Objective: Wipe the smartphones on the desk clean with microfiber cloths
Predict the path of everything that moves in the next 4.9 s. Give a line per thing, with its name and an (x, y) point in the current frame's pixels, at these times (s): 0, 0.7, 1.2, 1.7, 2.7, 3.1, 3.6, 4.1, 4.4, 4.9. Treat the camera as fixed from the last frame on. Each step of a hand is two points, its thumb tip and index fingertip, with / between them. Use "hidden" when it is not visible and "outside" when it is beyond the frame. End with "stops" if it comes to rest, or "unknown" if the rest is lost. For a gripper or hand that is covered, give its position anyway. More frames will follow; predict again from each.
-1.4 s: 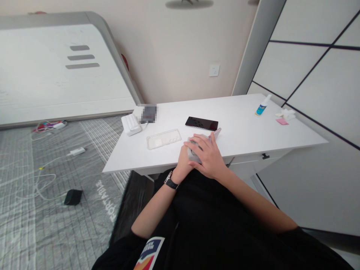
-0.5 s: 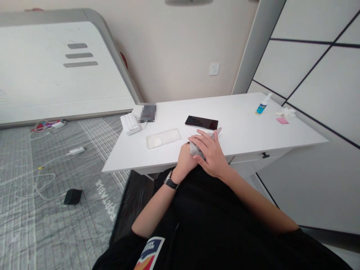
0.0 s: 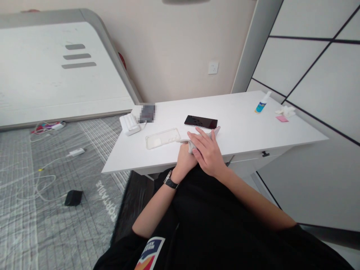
gray microfiber cloth: (193, 146) (193, 141) (196, 141) (205, 135) (191, 138) (192, 141) (191, 137) (196, 130) (193, 136) (195, 130)
light pink smartphone: hidden (196, 145) (196, 147) (198, 132) (196, 146) (198, 135) (197, 145) (192, 140) (195, 145) (191, 140)
left hand: (200, 146)/(202, 146) (201, 144)/(202, 146) (201, 146)/(200, 151) (199, 136)/(195, 136) (197, 144)/(199, 146) (199, 144)/(202, 139) (200, 143)/(201, 139) (199, 144)/(197, 149) stops
right hand: (196, 147)/(189, 133) (198, 141)/(193, 132) (198, 139)/(193, 138) (208, 132)/(201, 124) (194, 137)/(183, 135) (198, 138)/(189, 135) (197, 136)/(188, 126) (195, 133)/(194, 121) (195, 136)/(186, 128) (195, 132)/(194, 123)

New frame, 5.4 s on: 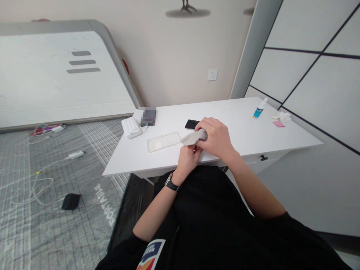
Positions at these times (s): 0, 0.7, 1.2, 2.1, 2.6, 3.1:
light pink smartphone: (196, 147) (194, 144) (194, 146) (193, 145) (189, 144) (192, 144)
right hand: (197, 137)/(195, 134) (198, 135)/(196, 127) (197, 138)/(194, 138) (193, 138)/(192, 133) (192, 137)/(197, 137) (193, 139)/(191, 137)

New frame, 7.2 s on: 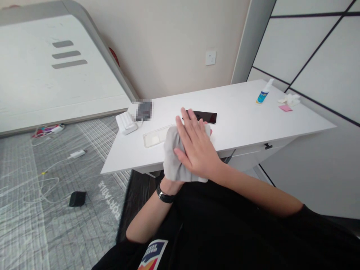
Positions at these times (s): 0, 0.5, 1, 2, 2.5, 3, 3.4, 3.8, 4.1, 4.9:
gray microfiber cloth: (178, 156) (173, 162) (174, 163) (172, 168) (177, 166) (179, 163) (228, 125) (238, 130) stops
light pink smartphone: hidden (175, 128) (176, 129) (176, 130) (180, 131) (183, 132) (158, 145) (154, 133) (157, 136) (175, 142)
clear phone case: (156, 137) (156, 137) (156, 137) (156, 137) (156, 137) (156, 137) (156, 137) (156, 137) (170, 138) (176, 148)
left hand: (177, 135)/(183, 122) (165, 133)/(182, 117) unknown
right hand: (175, 150)/(176, 120) (173, 161)/(175, 129) (173, 161)/(176, 126) (171, 172)/(172, 139) (177, 164)/(177, 132) (180, 171)/(169, 150) (232, 117)/(233, 110) (179, 142)/(175, 123) (172, 143)/(165, 121) (185, 152)/(175, 126)

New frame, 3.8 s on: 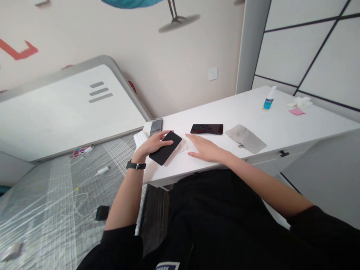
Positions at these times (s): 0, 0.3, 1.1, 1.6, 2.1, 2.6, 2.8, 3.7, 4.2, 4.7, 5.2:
gray microfiber cloth: (246, 138) (246, 138) (246, 138) (246, 138) (246, 138) (246, 138) (246, 138) (248, 136) (209, 136) (201, 155) (210, 137)
light pink smartphone: (166, 148) (169, 150) (185, 155) (187, 154) (182, 157) (183, 156) (182, 155) (173, 150) stops
black smartphone: (207, 129) (207, 129) (207, 129) (207, 129) (207, 129) (207, 129) (207, 129) (196, 146) (209, 152) (211, 147) (207, 152)
clear phone case: (181, 148) (180, 153) (185, 161) (187, 161) (183, 163) (183, 162) (184, 162) hidden hidden hidden hidden
left hand: (175, 142)/(176, 135) (176, 147)/(178, 138) (191, 157)/(198, 150) (191, 157)/(197, 151) (174, 168)/(171, 153) (175, 164)/(169, 148) (174, 163)/(170, 148) (211, 165)/(199, 150) (210, 166)/(203, 144) (209, 166)/(197, 142) (209, 167)/(195, 142)
right hand: (189, 155)/(185, 137) (183, 156)/(175, 136) (195, 164)/(184, 140) (193, 160)/(184, 141) (194, 165)/(185, 145) (194, 162)/(185, 144) (194, 162)/(185, 145) (222, 142)/(218, 137) (215, 145)/(210, 138) (206, 173)/(199, 151) (206, 163)/(204, 145)

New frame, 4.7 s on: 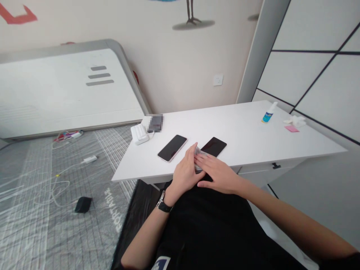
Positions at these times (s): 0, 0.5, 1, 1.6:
gray microfiber cloth: (200, 156) (210, 140) (201, 153) (213, 140)
right hand: (202, 175)/(198, 152) (204, 165)/(203, 147) (201, 175)/(199, 151) (203, 163)/(205, 146)

